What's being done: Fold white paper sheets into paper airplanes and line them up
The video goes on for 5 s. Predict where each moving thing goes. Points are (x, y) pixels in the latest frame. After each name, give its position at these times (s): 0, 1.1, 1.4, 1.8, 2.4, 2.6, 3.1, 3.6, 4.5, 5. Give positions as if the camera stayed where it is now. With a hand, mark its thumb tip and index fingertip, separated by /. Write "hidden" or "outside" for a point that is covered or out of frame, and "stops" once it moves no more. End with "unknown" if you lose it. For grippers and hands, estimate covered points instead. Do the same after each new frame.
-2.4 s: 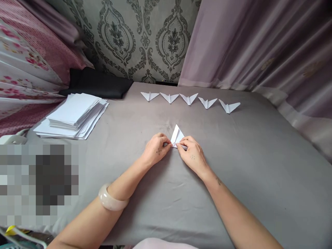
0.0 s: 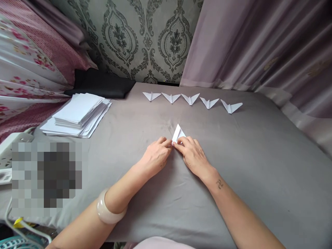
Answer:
white folded paper airplane: (179, 135) (181, 139) (181, 139) (182, 139) (183, 141) (181, 139) (178, 135) (178, 136) (183, 139) (187, 138)
left hand: (163, 152)/(171, 151) (169, 152)/(177, 149) (175, 152)/(178, 147) (179, 155)/(179, 147) (180, 155)/(179, 149) (181, 156)/(179, 150) (176, 154)/(173, 150) (171, 146)/(169, 152) (173, 146)/(173, 145) (180, 142)/(177, 140)
right hand: (178, 147)/(171, 144) (189, 145)/(191, 151) (189, 146)/(192, 151) (190, 147)/(193, 152) (200, 148)/(198, 149) (189, 142)/(186, 142) (180, 145)/(176, 141) (178, 146)/(172, 143) (179, 147)/(192, 127) (185, 141)/(194, 130)

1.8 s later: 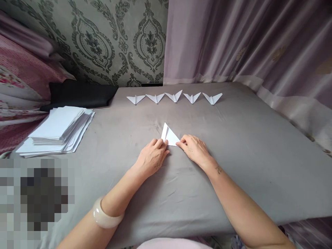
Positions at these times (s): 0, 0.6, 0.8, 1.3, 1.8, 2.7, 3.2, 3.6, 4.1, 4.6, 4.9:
white folded paper airplane: (169, 136) (171, 138) (168, 136) (165, 133) (165, 134) (170, 136) (171, 134) (171, 138) (176, 149) stops
left hand: (168, 151)/(168, 144) (169, 152)/(168, 146) (171, 153)/(168, 148) (165, 152)/(162, 149) (159, 145)/(159, 151) (161, 144)/(161, 144) (164, 139)/(163, 138) (162, 137)/(163, 136) (169, 143)/(168, 144) (167, 143)/(167, 146) (165, 143)/(166, 146)
right hand: (178, 143)/(182, 146) (187, 142)/(185, 143) (176, 137)/(173, 138) (168, 142)/(164, 140) (166, 143)/(161, 142) (167, 144)/(178, 123) (169, 138)/(178, 125) (166, 142)/(174, 131) (173, 137)/(171, 137) (169, 141)/(168, 142) (167, 143)/(167, 143)

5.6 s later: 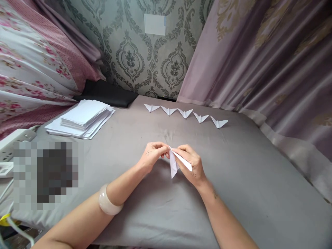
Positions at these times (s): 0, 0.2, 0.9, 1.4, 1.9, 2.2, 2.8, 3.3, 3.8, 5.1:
white folded paper airplane: (177, 160) (175, 161) (175, 156) (177, 163) (177, 165) (179, 168) (183, 162) (183, 144) (186, 147) (184, 166)
left hand: (170, 150)/(171, 152) (168, 149)/(169, 152) (169, 142)/(169, 146) (173, 147)/(172, 151) (173, 148)/(171, 153) (176, 154)/(172, 157) (174, 156)/(170, 160) (175, 147)/(173, 149) (178, 152)/(178, 154) (177, 157)/(174, 163)
right hand: (176, 156)/(170, 150) (178, 156)/(169, 149) (186, 153)/(175, 147) (176, 151)/(170, 154) (176, 152)/(172, 160) (176, 155)/(173, 164) (183, 149)/(183, 156) (180, 147)/(178, 150) (179, 150)/(177, 155) (177, 159)/(176, 157)

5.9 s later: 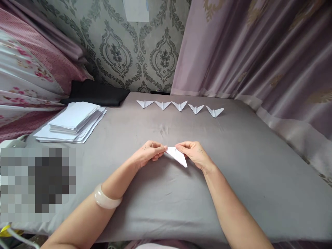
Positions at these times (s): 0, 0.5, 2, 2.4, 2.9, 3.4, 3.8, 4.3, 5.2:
white folded paper airplane: (177, 155) (174, 149) (166, 146) (166, 144) (169, 148) (172, 149) stops
left hand: (170, 148)/(162, 154) (165, 142)/(162, 148) (159, 145)/(164, 146) (162, 143)/(164, 147) (161, 144)/(164, 147) (161, 145)/(163, 148) (156, 146)/(164, 145) (157, 148)/(166, 146) (163, 145)/(165, 148)
right hand: (176, 146)/(174, 148) (176, 143)/(174, 144) (169, 148)/(166, 146) (166, 145)/(168, 147) (167, 143)/(167, 145) (167, 142)/(167, 145) (168, 142)/(169, 145) (168, 143)/(169, 145) (170, 143)/(170, 142)

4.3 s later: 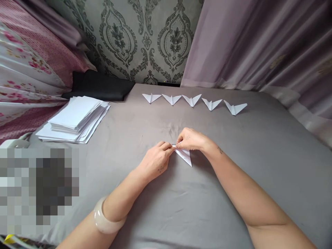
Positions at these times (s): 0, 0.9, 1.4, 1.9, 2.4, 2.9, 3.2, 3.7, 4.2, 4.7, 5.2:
white folded paper airplane: (184, 155) (185, 155) (186, 152) (185, 150) (186, 153) (191, 145) (191, 146) (193, 146) (191, 146) (189, 152) (190, 146)
left hand: (166, 154)/(176, 151) (173, 150)/(176, 154) (175, 149)/(174, 155) (176, 147)/(175, 147) (177, 151)/(175, 151) (181, 149)/(178, 147) (184, 153)/(180, 152) (185, 152)/(180, 148) (185, 150)/(179, 150) (182, 150)/(176, 154) (182, 153)/(179, 151)
right hand: (179, 147)/(180, 150) (181, 148)/(181, 146) (183, 145)/(186, 143) (184, 145)/(188, 134) (199, 142)/(192, 135) (186, 154)/(186, 150) (188, 152)/(187, 153) (191, 147)/(189, 148) (189, 143)/(186, 143) (186, 149)/(183, 151) (185, 149)/(186, 149)

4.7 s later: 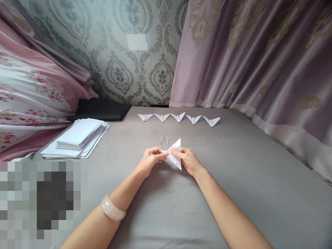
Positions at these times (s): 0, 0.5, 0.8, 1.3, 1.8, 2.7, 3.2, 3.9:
white folded paper airplane: (175, 154) (175, 149) (172, 156) (171, 159) (171, 159) (171, 158) stops
left hand: (169, 153)/(165, 157) (170, 155)/(167, 154) (164, 151)/(165, 157) (161, 161)/(165, 163) (164, 157)/(163, 157) (162, 155)/(164, 155) (153, 163)/(161, 162) (155, 162)/(160, 163)
right hand: (172, 150)/(170, 154) (172, 152)/(173, 152) (176, 152)/(171, 157) (179, 161)/(171, 166) (180, 154)/(177, 145) (167, 156)/(169, 155) (167, 158)/(168, 150) unknown

